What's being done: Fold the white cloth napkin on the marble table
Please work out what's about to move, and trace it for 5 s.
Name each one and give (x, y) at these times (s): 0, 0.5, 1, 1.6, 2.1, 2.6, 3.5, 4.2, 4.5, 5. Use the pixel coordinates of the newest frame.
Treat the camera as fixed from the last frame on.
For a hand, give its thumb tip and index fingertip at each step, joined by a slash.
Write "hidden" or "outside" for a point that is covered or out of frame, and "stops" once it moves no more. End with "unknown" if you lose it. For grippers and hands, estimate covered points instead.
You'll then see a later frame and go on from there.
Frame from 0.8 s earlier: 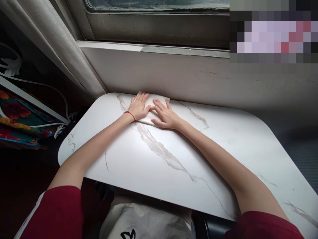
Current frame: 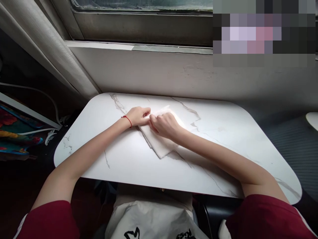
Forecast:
folded white cloth napkin: (161, 131) (195, 175) (199, 151) (198, 115) (197, 111) (197, 113) (243, 165) (235, 115) (234, 118) (250, 162)
left hand: (150, 118)/(147, 119) (182, 161)/(175, 153) (188, 137)/(182, 132) (189, 102)/(183, 101) (187, 97)/(182, 96) (188, 101)/(184, 98) (228, 145)/(221, 138) (220, 143)/(218, 126) (221, 142)/(222, 121) (230, 167)/(238, 144)
right hand: (152, 122)/(155, 123) (180, 161)/(191, 138) (189, 142)/(189, 126) (189, 106)/(193, 96) (189, 101)/(194, 93) (191, 103)/(195, 95) (232, 146)/(234, 133) (230, 105)/(236, 99) (229, 107)/(236, 101) (241, 146)/(244, 133)

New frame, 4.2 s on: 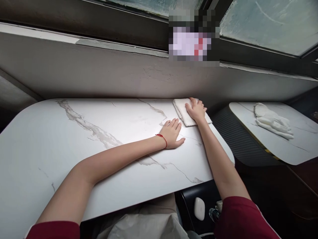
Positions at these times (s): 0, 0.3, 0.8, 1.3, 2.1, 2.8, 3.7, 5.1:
folded white cloth napkin: (191, 112) (191, 115) (206, 151) (210, 154) (169, 113) (173, 141) (154, 131) (139, 112)
left hand: (184, 139)/(180, 124) (185, 138)/(183, 119) (194, 159)/(196, 138) (198, 160)/(199, 142) (165, 114)/(164, 106) (170, 141)/(169, 131) (154, 134)/(152, 124) (138, 112)/(136, 106)
right hand: (186, 104)/(190, 99) (186, 106)/(190, 100) (198, 138)/(199, 127) (201, 141)/(200, 129) (165, 105)/(166, 98) (171, 130)/(175, 119) (154, 126)/(151, 113) (138, 106)/(139, 97)

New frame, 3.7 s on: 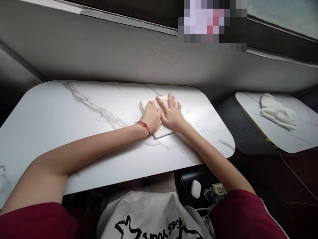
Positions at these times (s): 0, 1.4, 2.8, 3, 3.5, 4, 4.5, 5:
folded white cloth napkin: (159, 116) (143, 97) (108, 143) (107, 126) (93, 103) (63, 100) (62, 100) (65, 118)
left hand: (159, 118)/(157, 109) (143, 97)/(140, 91) (101, 144)/(101, 122) (101, 126)/(100, 109) (87, 103)/(85, 89) (54, 98)/(52, 87) (55, 99)/(51, 89) (56, 120)/(51, 107)
right hand: (159, 111)/(156, 98) (143, 91)/(144, 82) (103, 146)/(102, 121) (103, 129)/(103, 107) (89, 104)/(87, 89) (56, 99)/(55, 85) (60, 101)/(57, 88) (63, 121)/(58, 104)

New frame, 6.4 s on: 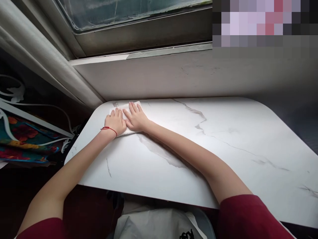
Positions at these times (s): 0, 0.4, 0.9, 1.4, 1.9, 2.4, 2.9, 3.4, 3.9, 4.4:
folded white cloth napkin: (127, 119) (134, 109) (134, 109) (133, 113) (137, 134) (140, 158) (152, 128) (163, 111) stops
left hand: (123, 119)/(121, 110) (131, 108)/(129, 100) (132, 108)/(130, 100) (132, 112)/(130, 104) (135, 124)/(135, 120) (139, 156)/(138, 136) (154, 125)/(153, 111) (163, 108)/(162, 98) stops
right hand: (125, 121)/(124, 109) (132, 109)/(132, 100) (133, 109)/(133, 100) (135, 114)/(133, 105) (138, 136)/(137, 123) (139, 168)/(133, 145) (152, 132)/(147, 119) (162, 115)/(158, 104) stops

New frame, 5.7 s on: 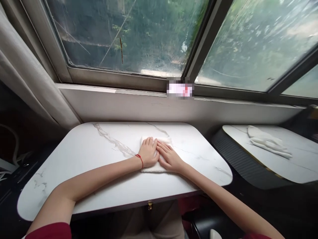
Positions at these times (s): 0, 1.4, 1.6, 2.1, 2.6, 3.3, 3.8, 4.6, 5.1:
folded white cloth napkin: (156, 154) (164, 138) (160, 133) (160, 129) (184, 151) (189, 143) (190, 131) (194, 134) (211, 159)
left hand: (159, 152)/(157, 140) (165, 137)/(164, 128) (161, 131)/(160, 123) (160, 126)/(159, 121) (186, 150)/(183, 139) (192, 142)/(189, 133) (192, 129)/(189, 124) (196, 134)/(194, 127) (214, 161)/(211, 148)
right hand: (159, 158)/(152, 146) (165, 141)/(161, 132) (160, 135)/(156, 128) (160, 130)/(156, 124) (187, 156)/(180, 142) (193, 147)/(185, 137) (192, 132)/(186, 127) (197, 137)/(191, 130) (215, 164)/(208, 151)

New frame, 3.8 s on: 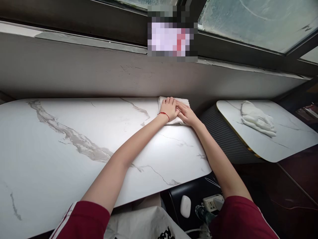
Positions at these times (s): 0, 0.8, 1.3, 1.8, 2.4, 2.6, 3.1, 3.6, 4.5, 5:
folded white cloth napkin: (174, 111) (178, 115) (191, 147) (182, 133) (162, 110) (162, 108) (162, 110) (158, 144) (161, 157) (151, 143)
left hand: (177, 109)/(174, 101) (180, 114)/(179, 105) (195, 149)/(195, 133) (184, 132)/(183, 120) (163, 107)/(162, 100) (163, 107)/(162, 101) (163, 108)/(162, 101) (159, 144)/(160, 129) (162, 159)/(163, 141) (153, 144)/(153, 128)
right hand: (176, 112)/(171, 105) (181, 118)/(175, 109) (195, 152)/(191, 137) (185, 136)/(179, 124) (165, 110)/(160, 103) (164, 110)/(159, 103) (164, 110)/(160, 102) (160, 149)/(156, 131) (162, 165)/(161, 145) (153, 149)/(149, 132)

